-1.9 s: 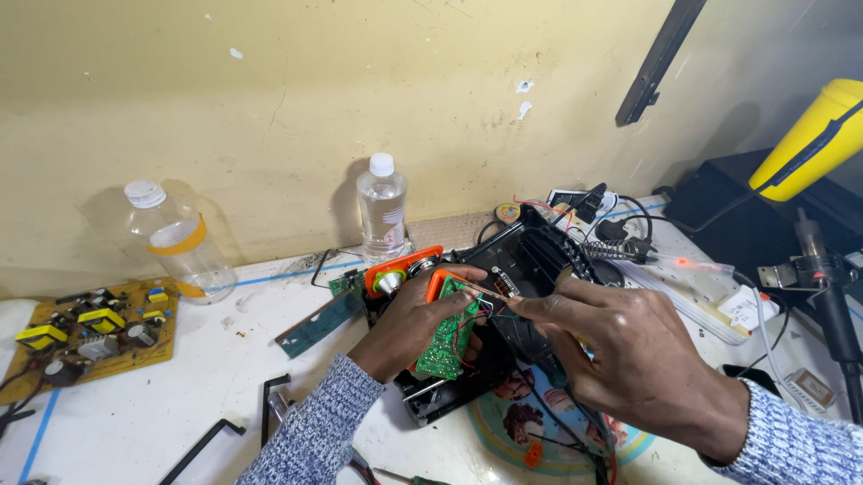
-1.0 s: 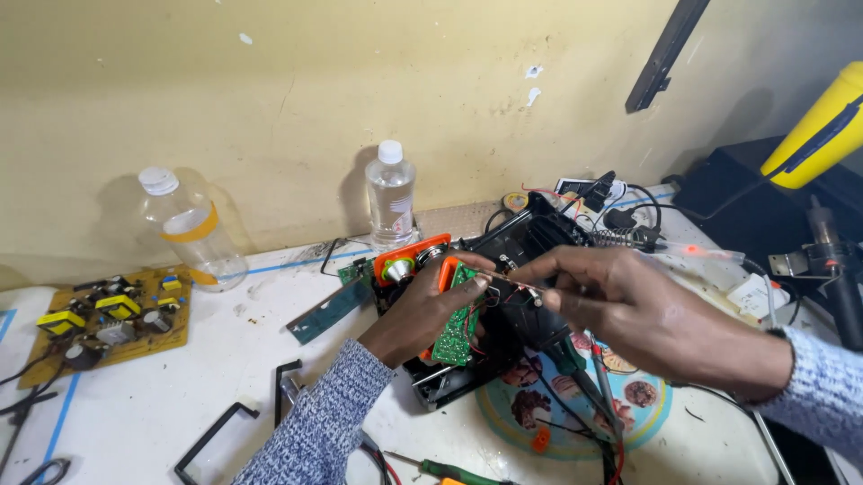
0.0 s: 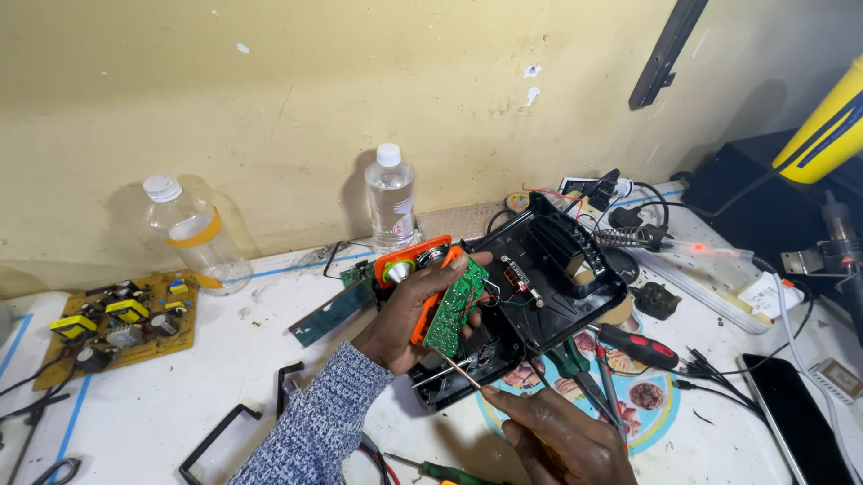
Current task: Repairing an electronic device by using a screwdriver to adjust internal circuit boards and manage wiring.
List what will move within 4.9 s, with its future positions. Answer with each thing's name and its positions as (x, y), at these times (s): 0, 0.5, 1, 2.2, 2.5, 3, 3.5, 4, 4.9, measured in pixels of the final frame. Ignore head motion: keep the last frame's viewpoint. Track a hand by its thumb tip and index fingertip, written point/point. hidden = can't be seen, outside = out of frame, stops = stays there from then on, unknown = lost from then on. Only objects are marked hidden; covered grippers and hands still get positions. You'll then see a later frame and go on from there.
yellow-handled screwdriver: (496, 400) (487, 382) (484, 372) (507, 382) (505, 382) (504, 385) (503, 384) (496, 380) (570, 416)
left hand: (461, 262)/(491, 254) (468, 265)/(495, 253) (463, 261)/(494, 253) (448, 254)/(482, 250) (450, 253)/(482, 251) (449, 254)/(482, 251) (449, 254)/(482, 251) (468, 268)/(494, 252) (445, 256)/(482, 256)
right hand: (508, 424)/(488, 389) (548, 413)/(487, 380) (533, 396)/(485, 366) (541, 408)/(506, 375) (541, 409)/(509, 381) (548, 409)/(509, 380) (549, 414)/(509, 377) (525, 430)/(507, 388) (580, 410)/(550, 392)

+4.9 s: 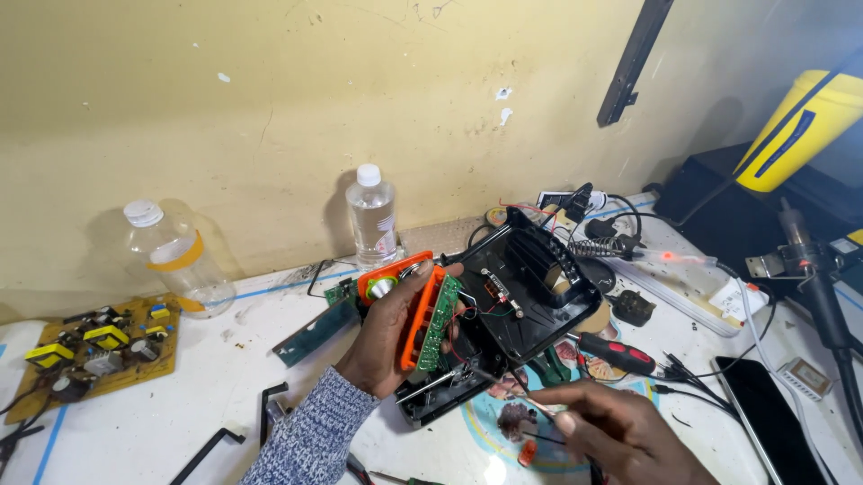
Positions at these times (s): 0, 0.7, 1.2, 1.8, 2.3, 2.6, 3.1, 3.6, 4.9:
yellow-handled screwdriver: (550, 418) (645, 423) (627, 401) stops
orange panel with green circuit board: (431, 321) (468, 355) (457, 345) (457, 359) (459, 362) (461, 365) (449, 378) stops
left hand: (425, 267)/(462, 266) (479, 353)/(484, 325) (460, 324)/(465, 306) (465, 340)/(467, 316) (456, 362)/(474, 334) (476, 368)/(480, 350) (406, 403)/(404, 391) (403, 402)/(412, 370) (405, 407)/(415, 373)
right hand: (562, 413)/(533, 398) (638, 425)/(624, 387) (474, 388)/(481, 373) (472, 351)/(478, 356) (491, 364)/(480, 350) (491, 359)/(485, 357) (493, 361)/(490, 362) (492, 357)/(485, 358) (494, 352)/(488, 361)

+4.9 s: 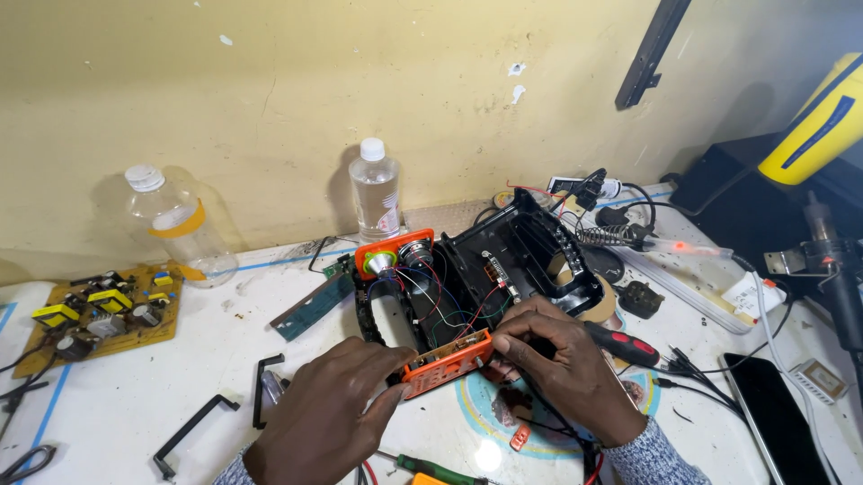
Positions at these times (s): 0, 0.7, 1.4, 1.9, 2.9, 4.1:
left hand: (402, 390)/(415, 356) (409, 387)/(418, 354) (406, 377)/(414, 350) (403, 377)/(413, 348) (413, 387)/(423, 351) (434, 314)/(441, 312)
right hand: (496, 339)/(490, 348) (495, 353)/(487, 347) (500, 342)/(494, 343) (502, 341)/(495, 342) (495, 333)/(495, 355) (588, 284)/(581, 281)

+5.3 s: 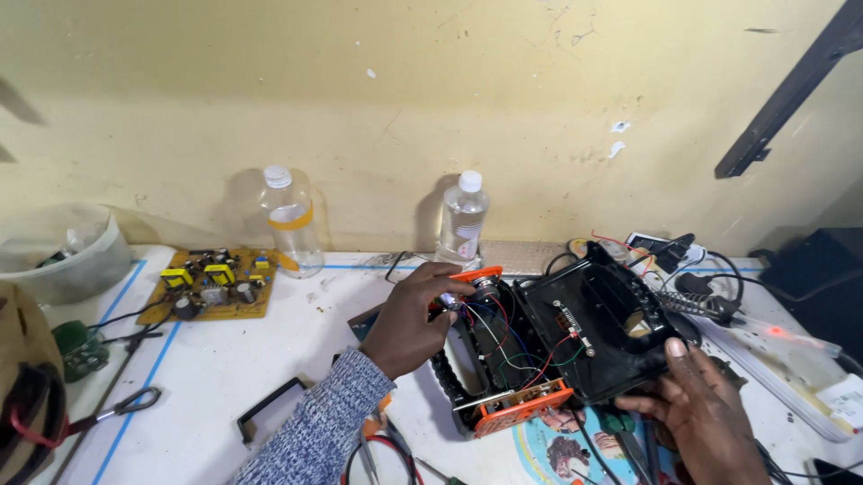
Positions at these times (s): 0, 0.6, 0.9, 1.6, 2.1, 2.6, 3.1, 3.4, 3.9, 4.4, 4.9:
black casing cover with label: (601, 323) (600, 303) (600, 303) (600, 303) (600, 303) (600, 303) (600, 303) (600, 303) (600, 303) (613, 321) (615, 322)
orange panel with lamp and speaker: (468, 284) (471, 278) (467, 283) (468, 277) (466, 281) (466, 274) (466, 271) (468, 274) (468, 275) (477, 277) (488, 277)
left hand: (447, 317)/(472, 294) (447, 296)/(462, 281) (447, 309)/(465, 284) (438, 310)/(460, 290) (435, 309)/(446, 310) (436, 312)/(450, 303) (435, 312)/(456, 296) (436, 315)/(460, 296) (448, 308)/(461, 297) (469, 314)/(465, 301) (518, 356)/(506, 359)
right hand: (673, 342)/(671, 332) (468, 322)/(469, 306) (481, 324)/(481, 327) (480, 310)/(470, 316) (494, 331)/(466, 331) (473, 310)/(470, 309) (469, 304)/(472, 300) (479, 317)/(472, 313) (583, 302)/(577, 276) (689, 354)/(694, 337) (666, 356)/(698, 364)

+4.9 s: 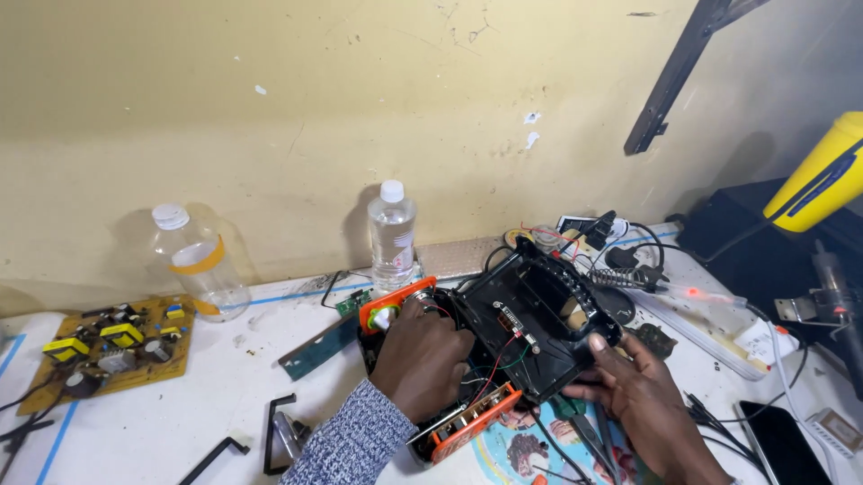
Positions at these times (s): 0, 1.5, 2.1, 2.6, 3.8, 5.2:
black casing cover with label: (539, 319) (541, 302) (537, 302) (548, 296) (540, 302) (540, 308)
left hand: (458, 364)/(447, 370) (481, 324)/(491, 315) (501, 316)/(505, 296) (500, 320)/(503, 316) (501, 321)/(497, 322) (490, 322)/(499, 328)
right hand: (595, 338)/(626, 337) (583, 357)/(601, 344) (580, 360)/(597, 348) (582, 361)/(597, 347) (583, 362)/(594, 347) (575, 367)/(585, 348)

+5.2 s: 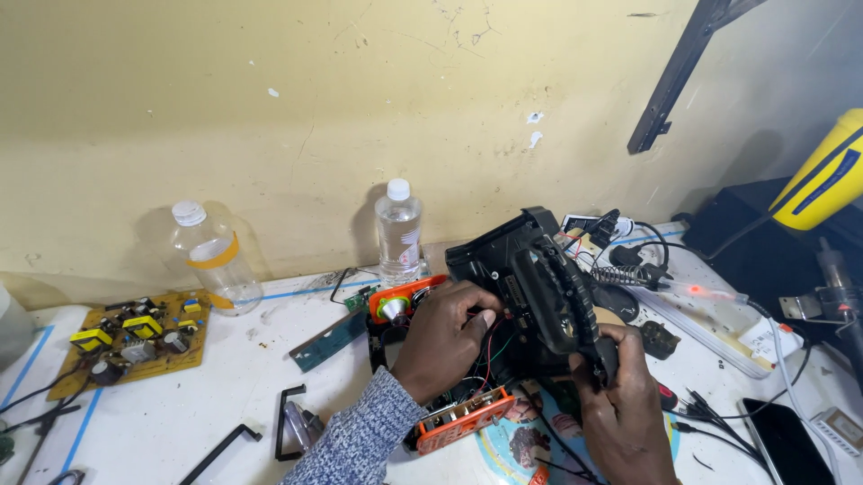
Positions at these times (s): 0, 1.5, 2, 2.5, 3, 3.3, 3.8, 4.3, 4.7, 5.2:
black casing cover with label: (534, 294) (510, 297) (511, 296) (514, 301) (457, 310) (435, 333) stops
orange panel with lamp and speaker: (405, 299) (403, 295) (413, 289) (419, 288) (401, 294) hidden hidden hidden hidden hidden
black smartphone: (785, 442) (785, 442) (785, 442) (785, 442) (785, 442) (785, 442) (794, 462) (794, 449) (795, 445) (811, 451)
left hand: (491, 313)/(500, 319) (392, 294)/(397, 283) (413, 294)/(429, 268) (427, 307)/(441, 286) (395, 253)/(415, 246) (422, 295)/(407, 282) (409, 299)/(397, 279) (403, 303)/(392, 284) stops
right hand: (575, 358)/(585, 340) (548, 363)/(562, 332) (539, 354)/(548, 316) (528, 365)/(541, 303) (504, 379)/(494, 334) (513, 402)/(489, 350) (759, 465)/(836, 461) (762, 450)/(855, 451) (765, 442)/(855, 441) outside

